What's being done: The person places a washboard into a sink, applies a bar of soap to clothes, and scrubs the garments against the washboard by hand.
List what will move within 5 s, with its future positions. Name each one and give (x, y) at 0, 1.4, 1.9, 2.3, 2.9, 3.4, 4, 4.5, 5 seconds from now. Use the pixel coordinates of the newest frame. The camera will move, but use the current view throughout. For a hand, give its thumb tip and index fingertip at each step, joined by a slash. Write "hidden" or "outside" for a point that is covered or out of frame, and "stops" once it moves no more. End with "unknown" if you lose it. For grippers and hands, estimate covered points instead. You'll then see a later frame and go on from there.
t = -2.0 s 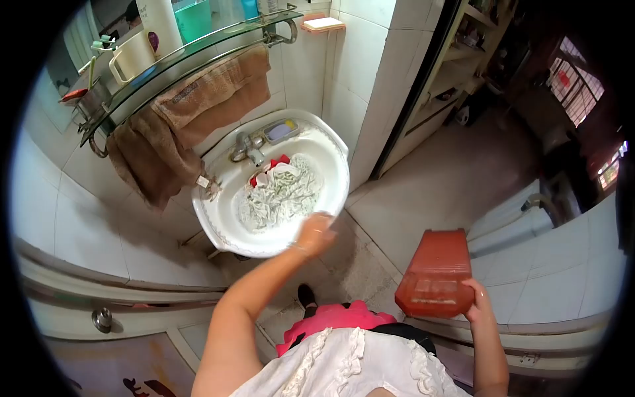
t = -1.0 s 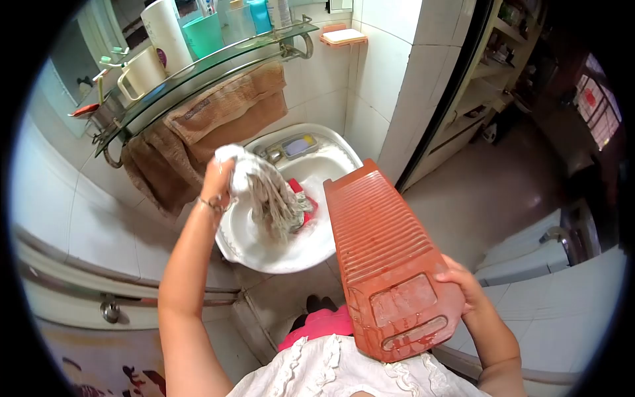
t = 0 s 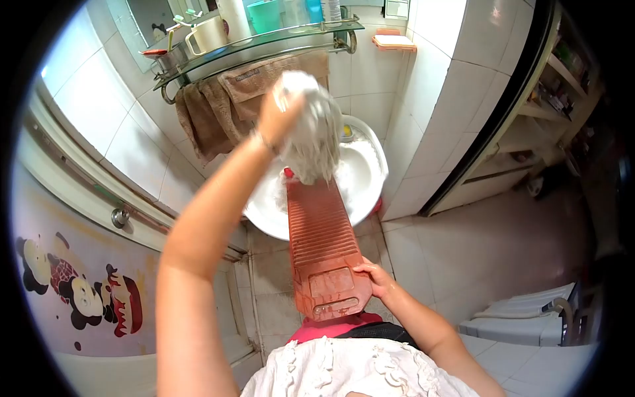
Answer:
white garment with green floral print: (312, 129) (314, 224) stops
left hand: (304, 97)/(309, 84) (342, 286)/(338, 273) (339, 244)/(325, 231) (340, 241)/(326, 230) (340, 241)/(325, 231) (365, 146)/(354, 134) (384, 36)/(378, 37) (395, 37)/(386, 30) (393, 43)/(390, 40)
right hand: (355, 269)/(345, 254) (337, 225)/(336, 208) (391, 103)/(391, 88) (382, 40)/(389, 32) (380, 38)/(393, 32) (386, 36)/(394, 38) (389, 28)/(391, 37) (392, 23)/(390, 27) (390, 1)/outside

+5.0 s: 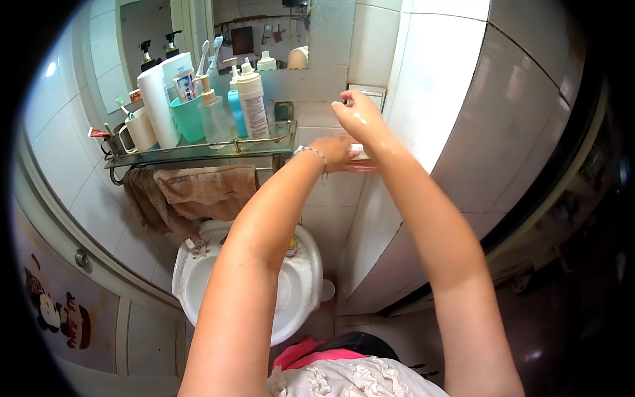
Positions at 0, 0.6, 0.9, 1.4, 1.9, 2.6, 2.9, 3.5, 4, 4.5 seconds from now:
white garment with green floral print: (240, 328) (240, 328) (240, 328) (240, 328) (240, 328) (238, 336) (241, 328) (240, 332) (242, 328) (207, 269)
white bar of soap: (358, 151) (361, 148) (362, 137) (289, 295) (273, 281) (252, 288) (215, 351) (216, 338) (235, 336) (303, 294)
left hand: (353, 154)/(354, 147) (349, 131)/(343, 140) (346, 148)/(348, 141) (203, 343)/(198, 331) outside/(197, 392) (228, 386)/(222, 375) (238, 392)/(236, 385) (237, 391)/(230, 381) (233, 378)/(232, 359) (163, 284)/(178, 272)
right hand: (337, 105)/(344, 97) (371, 130)/(355, 136) (361, 135)/(352, 137) (286, 291)/(280, 289) (270, 288)/(274, 272) (244, 293)/(250, 279) (223, 365)/(211, 360) (217, 346)/(218, 338) (235, 343)/(226, 332) (299, 282)/(299, 275)

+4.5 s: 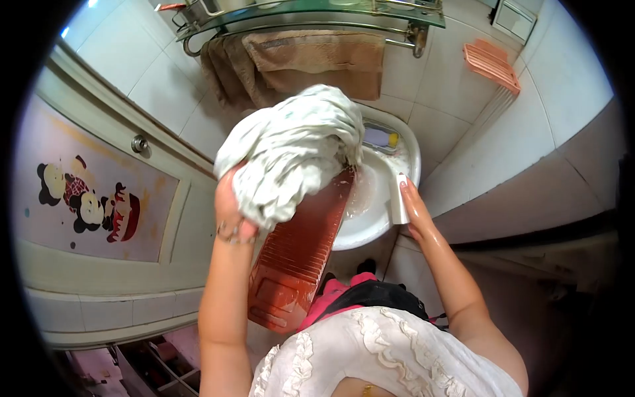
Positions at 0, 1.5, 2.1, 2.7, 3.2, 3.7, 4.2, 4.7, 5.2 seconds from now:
white garment with green floral print: (293, 149) (308, 208) (308, 227) (299, 228) (301, 219) (312, 214) (306, 220) (309, 215) (297, 205)
white bar of soap: (400, 199) (354, 215) (377, 264) (316, 187) (312, 178) (353, 181) (320, 178) (317, 193) (362, 162)
left hand: (239, 155)/(264, 142) (279, 259)/(278, 236) (265, 264)/(268, 241) (280, 285)/(279, 272) (285, 278)/(279, 265) (286, 211)/(285, 192) (308, 280)/(305, 262) (290, 272)/(291, 250) (290, 220)/(291, 196)
right hand: (401, 184)/(400, 177) (335, 209)/(344, 192) (366, 242)/(383, 224) (313, 197)/(313, 184) (308, 193)/(310, 182) (349, 177)/(356, 167) (317, 193)/(317, 181) (315, 212)/(309, 197) (359, 157)/(366, 148)

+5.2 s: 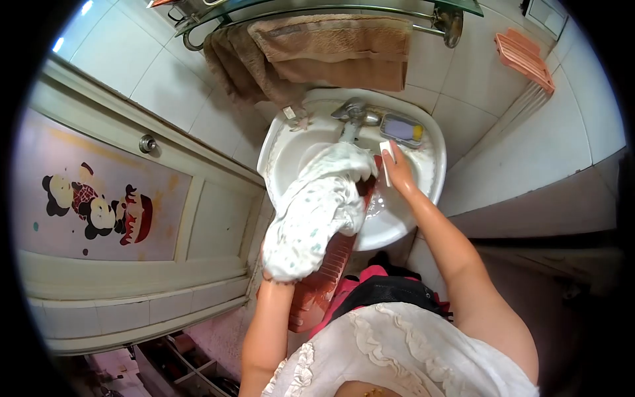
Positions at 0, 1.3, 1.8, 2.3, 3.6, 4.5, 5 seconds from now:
white garment with green floral print: (317, 208) (328, 212) (330, 221) (332, 220) (320, 242) (321, 229) (324, 231)
white bar of soap: (387, 161) (359, 163) (346, 162) (380, 129) (405, 120) stops
left hand: (311, 231)/(311, 203) (293, 283)/(297, 271) (293, 311)/(302, 302) (290, 307)/(298, 300) (266, 284)/(270, 270) (335, 159)/(336, 154) (320, 151)/(332, 150)
right hand: (383, 153)/(389, 143) (356, 167)/(361, 152) (340, 174)/(336, 161) (379, 140)/(373, 122) (305, 234)/(332, 212) (315, 212)/(338, 199) (325, 207)/(345, 197)

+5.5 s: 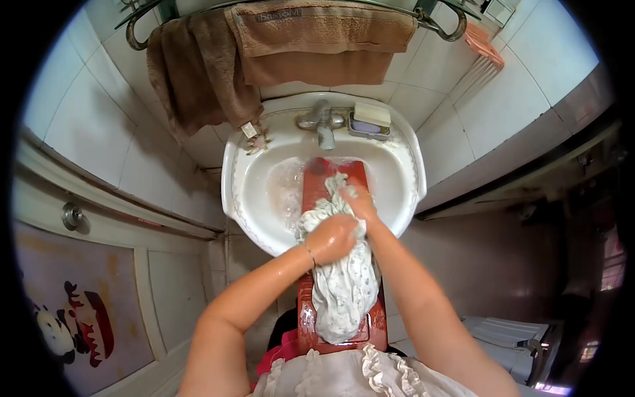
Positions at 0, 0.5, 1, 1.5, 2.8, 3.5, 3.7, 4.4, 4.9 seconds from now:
white garment with green floral print: (340, 260) (338, 258) (337, 248) (336, 243) (337, 227) (345, 248) (343, 226) (341, 256) (350, 208)
left hand: (350, 234)/(351, 224) (324, 201)/(325, 194) (330, 188)/(324, 185) (326, 185)/(321, 181) (334, 216)/(329, 202) (341, 262)/(332, 239) (331, 214)/(331, 206) (328, 269)/(308, 233) (324, 259)/(328, 226)
right hand: (340, 190)/(351, 182) (338, 185)/(344, 185) (341, 177)/(352, 175) (347, 180)/(351, 179) (339, 208)/(341, 208) (343, 282)/(344, 261) (339, 213)/(342, 204) (372, 268)/(365, 251) (388, 274)/(381, 255)

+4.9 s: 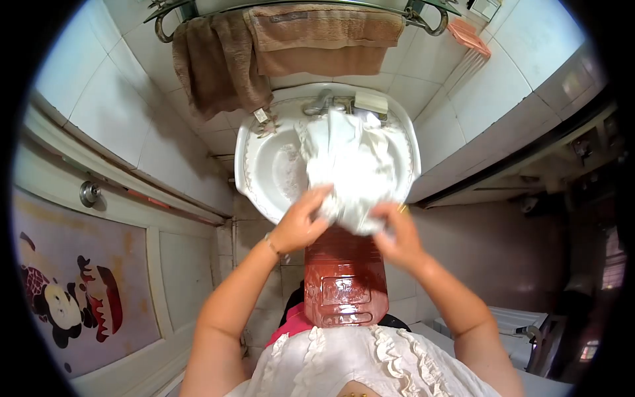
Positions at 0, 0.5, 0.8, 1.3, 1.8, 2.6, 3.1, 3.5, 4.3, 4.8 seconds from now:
white garment with green floral print: (347, 174) (341, 201) (338, 197) (339, 199) (343, 211) (342, 214) (342, 200) (341, 212) (340, 200) (346, 212)
left hand: (326, 219)/(329, 190) (318, 193)/(321, 193) (278, 169)/(286, 163) (280, 171)/(280, 171) (332, 147)/(311, 146) (327, 196)/(324, 189) (328, 162)/(323, 163) (334, 192)/(331, 187) (349, 236)/(358, 221) (340, 225)/(338, 205)
right hand: (381, 231)/(374, 213) (328, 192)/(335, 175) (328, 189)/(335, 172) (358, 177)/(368, 160) (329, 188)/(325, 185) (341, 176)/(346, 173) (343, 169)/(351, 171) (345, 193)/(347, 188) (342, 183)/(359, 168) (344, 234)/(350, 215)

